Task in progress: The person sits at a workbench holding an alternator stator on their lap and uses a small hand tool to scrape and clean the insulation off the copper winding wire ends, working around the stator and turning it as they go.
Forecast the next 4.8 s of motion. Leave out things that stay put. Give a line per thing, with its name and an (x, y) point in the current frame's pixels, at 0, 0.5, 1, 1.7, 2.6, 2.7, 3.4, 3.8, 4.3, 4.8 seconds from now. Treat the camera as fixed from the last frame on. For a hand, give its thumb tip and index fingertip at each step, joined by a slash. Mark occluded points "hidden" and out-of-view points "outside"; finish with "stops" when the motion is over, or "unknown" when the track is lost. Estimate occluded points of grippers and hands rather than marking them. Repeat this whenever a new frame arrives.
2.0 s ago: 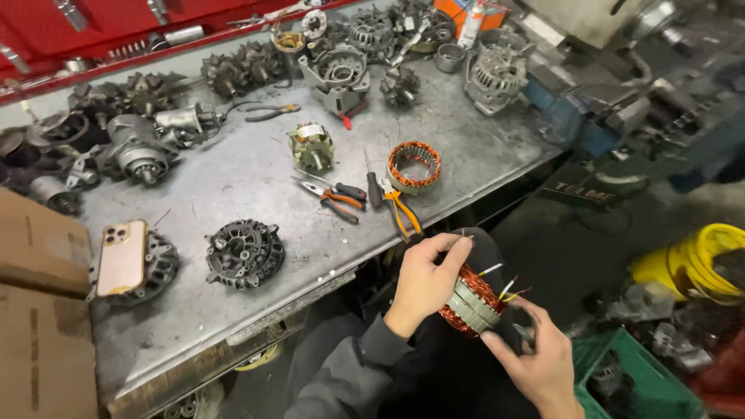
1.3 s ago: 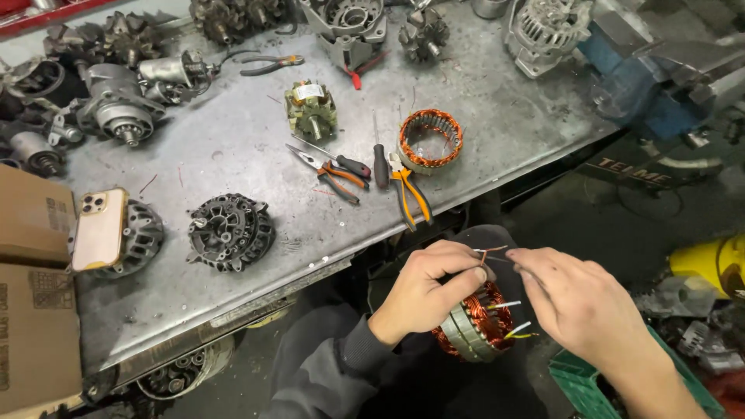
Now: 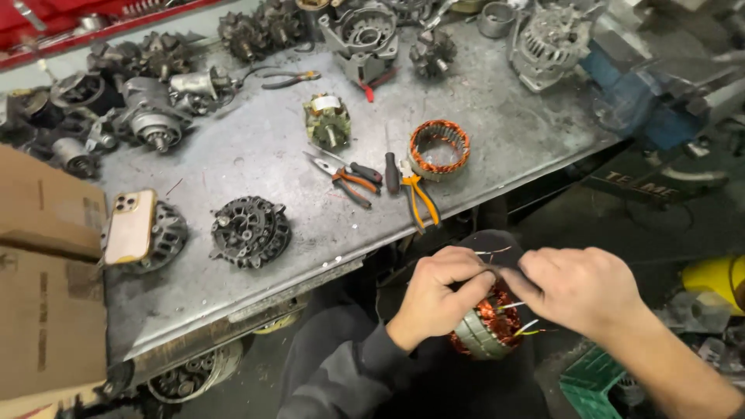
large copper-wound stator with sleeved leads: (487, 322) (488, 323) (497, 332) (486, 324) (495, 319) (502, 327) (510, 334) (520, 327) (531, 317) (477, 318)
thin blue-grey scraper blade: (495, 268) (506, 269) (516, 274) (506, 270) (530, 249) (514, 269) (527, 279) (546, 283) (551, 276) (518, 262)
left hand: (487, 280)/(490, 275) (492, 280)/(491, 276) (502, 283)/(500, 278) (494, 280)/(495, 273) (497, 271)/(496, 267) (507, 278)/(505, 272) (509, 286)/(506, 280) (524, 286)/(522, 277) (525, 292)/(525, 285) (488, 277)/(491, 271)
right hand: (511, 258)/(551, 269) (512, 259)/(552, 270) (519, 268)/(561, 280) (518, 259)/(555, 270) (521, 262)/(560, 273) (524, 264)/(564, 273) (529, 269)/(571, 284) (542, 284)/(584, 304) (557, 276)/(596, 300) (522, 257)/(546, 262)

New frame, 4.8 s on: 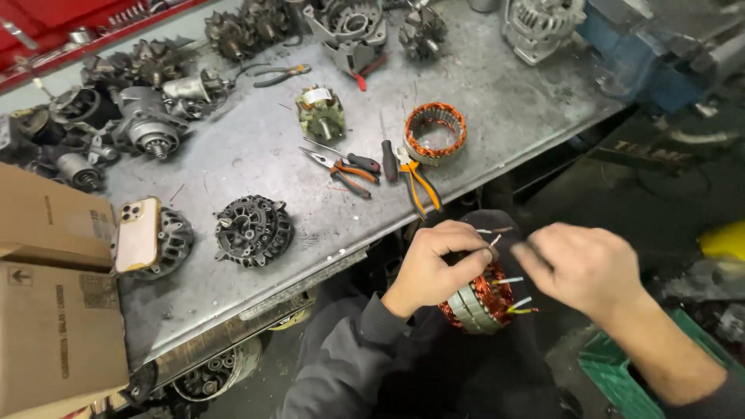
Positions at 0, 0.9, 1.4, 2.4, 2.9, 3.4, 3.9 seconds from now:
large copper-wound stator with sleeved leads: (477, 299) (463, 284) (462, 284) (458, 271) (450, 269) (454, 269) (458, 272)
thin blue-grey scraper blade: (517, 241) (478, 214) (480, 218) (477, 212) (455, 216) (463, 193) (460, 215)
left hand: (486, 258)/(489, 252) (452, 254)/(458, 256) (455, 255)/(463, 255) (438, 231)/(445, 228) (432, 224)/(443, 220) (436, 227)/(444, 223) (440, 231)/(445, 226)
right hand: (520, 235)/(545, 239) (491, 232)/(503, 225) (492, 238)/(509, 231) (489, 219)/(502, 213) (466, 226)/(474, 216) (464, 209)/(498, 220) (465, 224)/(499, 231)

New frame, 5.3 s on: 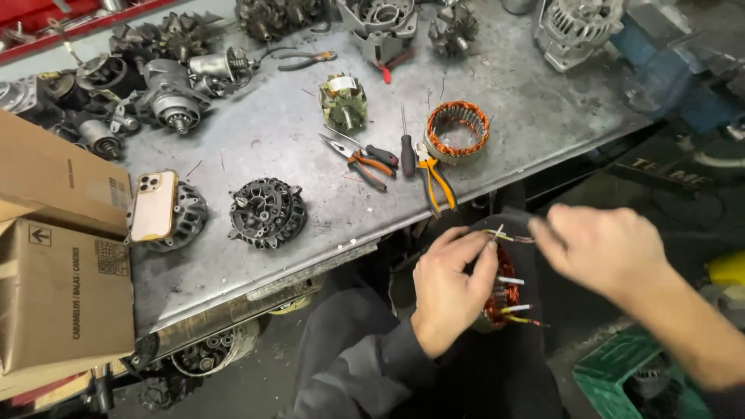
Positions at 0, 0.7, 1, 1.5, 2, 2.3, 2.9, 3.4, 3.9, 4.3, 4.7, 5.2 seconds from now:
large copper-wound stator with sleeved leads: (497, 291) (518, 307) (512, 292) (509, 291) (511, 290) (512, 294) (510, 292) (507, 294) (495, 241) (518, 169) (511, 156) (512, 299)
thin blue-grey scraper blade: (523, 216) (558, 220) (535, 238) (539, 236) (521, 244) (527, 243) (545, 225) (537, 207) (419, 331) (420, 309) (467, 330) (519, 353)
left hand: (493, 244)/(493, 238) (517, 263)/(515, 247) (508, 253)/(507, 238) (503, 250)/(504, 238) (503, 247)/(504, 239) (505, 255)/(507, 244) (503, 254)/(505, 244) (501, 249)/(501, 241) (509, 200)/(506, 183) (529, 139)/(520, 127) (489, 134)/(482, 121) (480, 247)/(489, 220)
right hand: (524, 237)/(567, 251) (560, 243)/(602, 264) (542, 245)/(584, 262) (541, 241)/(579, 255) (535, 239)/(570, 253) (532, 241)/(568, 255) (537, 242)/(573, 260) (549, 217)/(576, 233) (424, 344)/(423, 320) (395, 329)/(414, 301) (412, 380)/(417, 370) (513, 361)/(592, 298)

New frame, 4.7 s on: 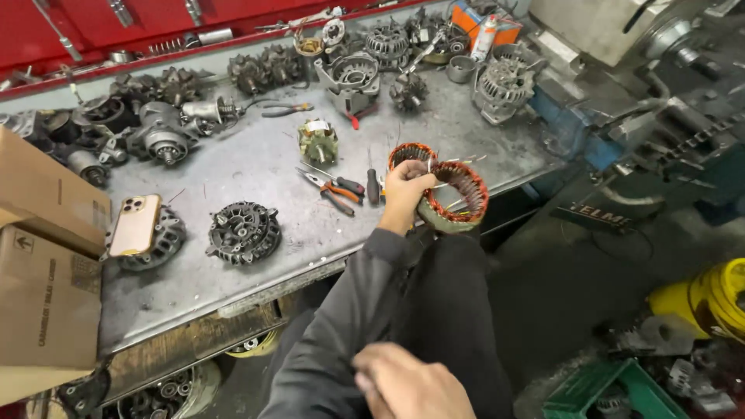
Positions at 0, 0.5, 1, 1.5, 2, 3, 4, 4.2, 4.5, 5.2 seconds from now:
large copper-wound stator with sleeved leads: (453, 197) (456, 306) (454, 320) (450, 295) (444, 279) (445, 313) (467, 337) (472, 341) stops
thin blue-grey scraper blade: (419, 333) (465, 355) (508, 375) hidden hidden (521, 304) (528, 270) (523, 265) (520, 282) (506, 287)
left hand: (434, 179)/(428, 170) (427, 262)/(433, 239) (430, 259)/(447, 252) (442, 231)/(452, 232) (418, 253)/(425, 244) (426, 292)/(430, 273) (483, 290)/(490, 291) (488, 293)/(493, 293) (490, 291)/(498, 286) (489, 294)/(495, 293)
right hand: (370, 376)/(374, 367) (461, 364)/(517, 300) (442, 379)/(489, 329) (434, 334)/(486, 288) (431, 315)/(482, 272) (487, 297)/(485, 293) (494, 279)/(503, 279) (503, 278)/(512, 273) (524, 291)/(523, 274) (517, 292)/(524, 286)

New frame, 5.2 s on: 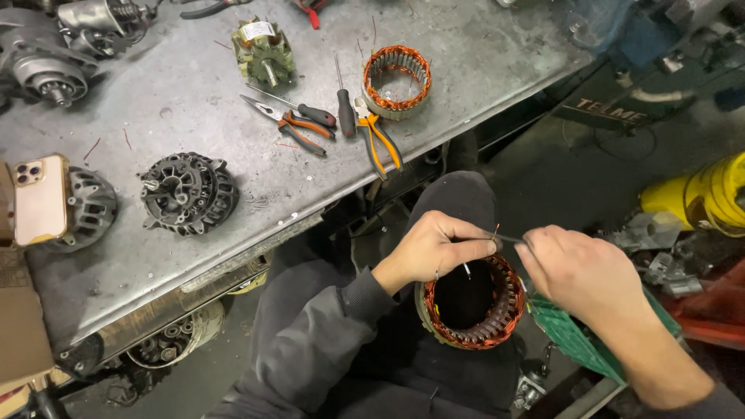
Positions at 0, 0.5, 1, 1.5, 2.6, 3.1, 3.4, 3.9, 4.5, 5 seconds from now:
large copper-wound stator with sleeved leads: (470, 298) (471, 307) (470, 303) (478, 303) (483, 306) (485, 309) (484, 305) (487, 312) (484, 304) (477, 309)
thin blue-grey scraper blade: (511, 240) (507, 238) (505, 220) (519, 215) (512, 233) (506, 244) (521, 212) (523, 222) (503, 236) (498, 226)
left hand: (489, 248)/(495, 243) (487, 253)/(490, 247) (487, 250)/(486, 246) (494, 251)/(491, 245) (493, 251)/(494, 247) (497, 253)/(497, 250) (496, 251)/(496, 248) (498, 256)/(499, 252) (483, 257)/(487, 251) (478, 261)/(484, 255)
right hand: (524, 247)/(533, 238) (513, 243)/(545, 252) (514, 241)/(547, 245) (522, 235)/(563, 247) (519, 248)/(557, 255) (514, 256)/(548, 260) (520, 241)/(558, 253) (529, 237)/(568, 252) (506, 247)/(540, 249) (500, 248)/(532, 249)

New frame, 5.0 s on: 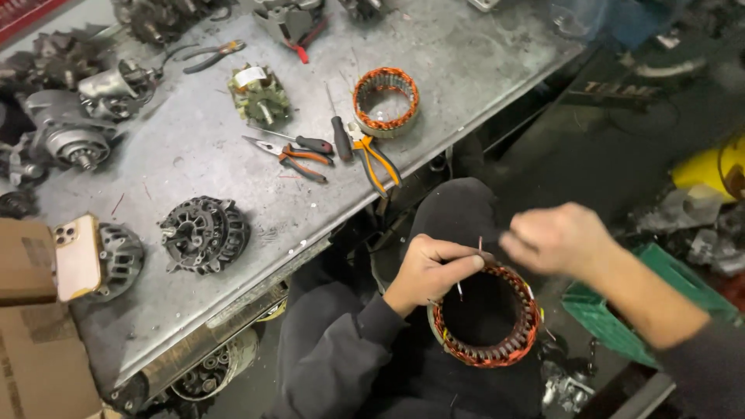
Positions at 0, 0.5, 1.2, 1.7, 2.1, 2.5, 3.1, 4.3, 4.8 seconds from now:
large copper-wound stator with sleeved leads: (484, 314) (483, 314) (481, 308) (480, 310) (480, 320) (478, 270) (467, 230) (473, 238) (479, 246)
thin blue-grey scraper blade: (498, 229) (503, 210) (498, 224) (487, 224) (514, 213) (560, 249) (528, 187) (493, 180) (499, 179)
left hand: (480, 266)/(486, 260) (477, 263)/(483, 257) (475, 263)/(478, 259) (473, 262)/(480, 257) (471, 267)/(477, 263) (479, 217)/(481, 213) (466, 170)/(476, 157) (481, 184)/(480, 181) (480, 188)/(476, 187)
right hand: (503, 251)/(535, 249) (500, 240)/(535, 241) (496, 248)/(528, 241) (497, 244)/(529, 242) (523, 221)/(558, 225) (563, 255)/(537, 262) (536, 197)/(527, 189) (500, 181)/(541, 187) (508, 182)/(549, 184)

